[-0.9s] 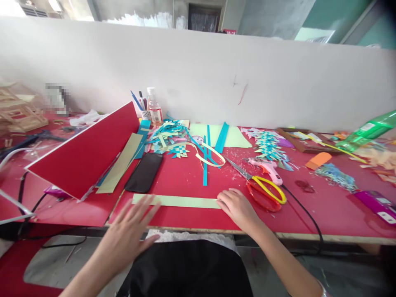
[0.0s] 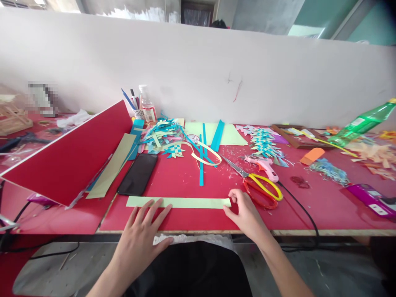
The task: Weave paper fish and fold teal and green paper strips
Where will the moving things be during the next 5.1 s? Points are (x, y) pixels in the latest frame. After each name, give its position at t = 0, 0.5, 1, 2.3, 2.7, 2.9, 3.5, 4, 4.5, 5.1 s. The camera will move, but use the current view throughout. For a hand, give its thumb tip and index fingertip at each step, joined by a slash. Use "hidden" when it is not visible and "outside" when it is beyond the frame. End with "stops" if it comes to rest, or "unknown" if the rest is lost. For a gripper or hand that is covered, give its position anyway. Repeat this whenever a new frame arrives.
light green paper strip: (179, 203) (179, 202) (184, 204) (176, 206) (208, 186) (201, 192) (196, 199) (187, 194) (189, 204) (215, 184)
left hand: (169, 235)/(171, 206) (163, 231)/(161, 207) (180, 206)/(183, 199) (184, 197)/(180, 203) unknown
right hand: (228, 205)/(230, 199) (231, 203)/(226, 197) (205, 212)/(201, 201) (202, 197)/(204, 207) (225, 187)/(225, 193) (214, 190)/(212, 195) (212, 195)/(213, 201) (247, 186)/(247, 192) (191, 200)/(198, 208) (229, 186)/(228, 191)

